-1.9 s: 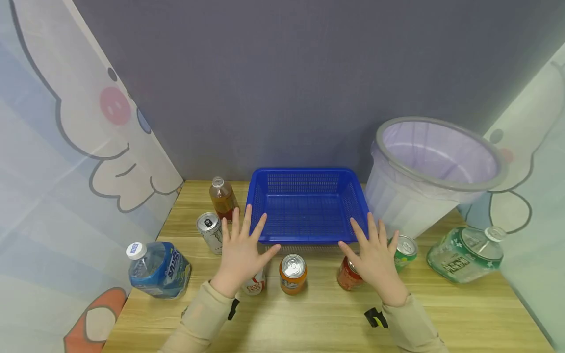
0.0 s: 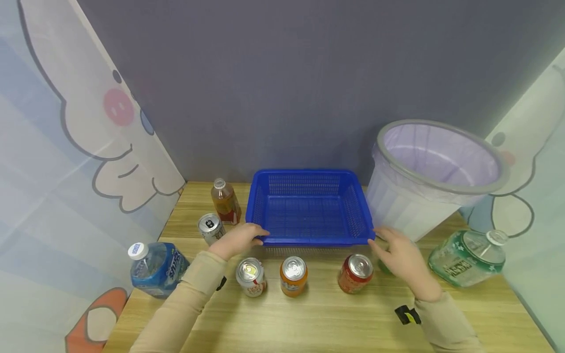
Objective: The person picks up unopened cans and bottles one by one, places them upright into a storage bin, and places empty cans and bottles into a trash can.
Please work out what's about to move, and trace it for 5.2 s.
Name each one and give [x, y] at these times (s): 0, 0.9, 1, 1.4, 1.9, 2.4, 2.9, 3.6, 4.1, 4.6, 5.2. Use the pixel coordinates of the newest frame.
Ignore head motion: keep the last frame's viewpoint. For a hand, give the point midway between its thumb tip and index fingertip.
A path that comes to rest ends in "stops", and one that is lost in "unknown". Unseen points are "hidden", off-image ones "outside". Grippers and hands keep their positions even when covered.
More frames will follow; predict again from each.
green soda can: [385, 265] [385, 265] [385, 265] [387, 253] [390, 253] [390, 254] [387, 255] [382, 253] [386, 242] [380, 236] [357, 223]
right hand: [375, 238] [393, 249] [393, 249] [396, 253] [398, 255] [398, 255] [399, 257] [397, 255] [398, 246] [393, 234] [377, 222]

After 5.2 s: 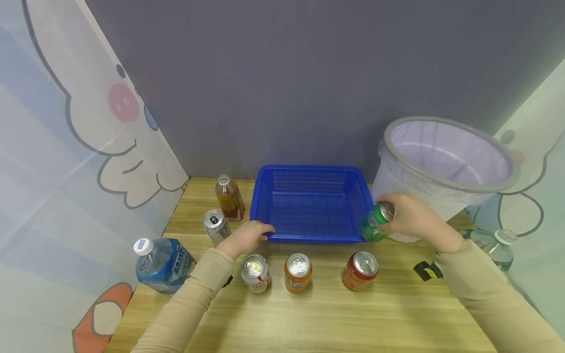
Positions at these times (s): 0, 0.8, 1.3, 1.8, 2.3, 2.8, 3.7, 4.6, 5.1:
green soda can: [377, 222] [355, 204] [346, 201] [343, 197] stops
right hand: [383, 220] [358, 201] [346, 197] [342, 193] [343, 195] [340, 196] [337, 197] [338, 191] [339, 191]

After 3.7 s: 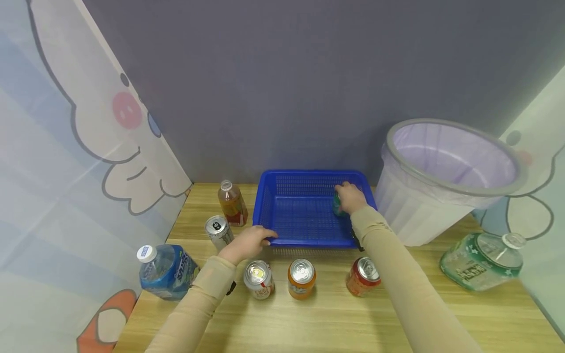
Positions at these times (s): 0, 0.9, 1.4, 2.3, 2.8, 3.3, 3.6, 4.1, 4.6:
right hand: [340, 201] [341, 195] [341, 195] [339, 193] [339, 194] [342, 207] [345, 221] [357, 238] [359, 254]

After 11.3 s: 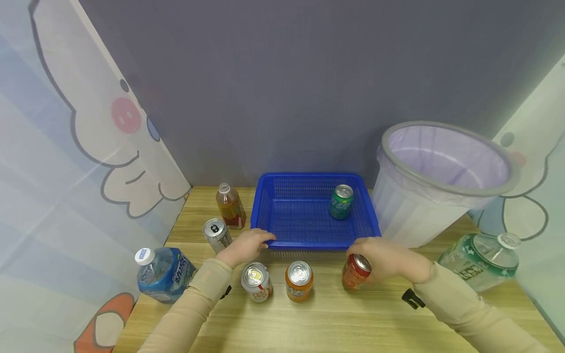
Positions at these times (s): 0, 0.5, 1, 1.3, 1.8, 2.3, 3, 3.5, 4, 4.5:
red soda can: [356, 272] [354, 266] [355, 259] [354, 255] [352, 245] [352, 233] [347, 223] stops
right hand: [359, 278] [358, 271] [360, 263] [356, 259] [356, 248] [357, 235] [351, 223] [346, 225] stops

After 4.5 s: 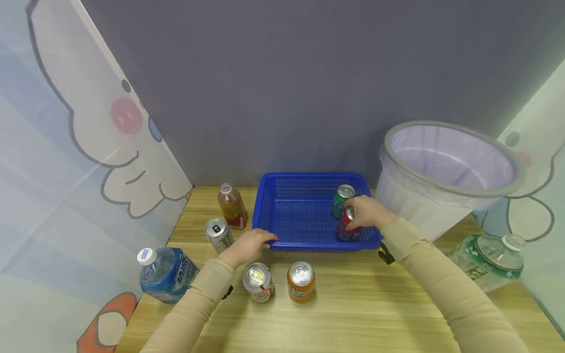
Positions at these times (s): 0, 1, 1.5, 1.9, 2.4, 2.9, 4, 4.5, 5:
right hand: [348, 222] [344, 223] [343, 223] [342, 223] [342, 222] [340, 217] [336, 228] [332, 241] [334, 249]

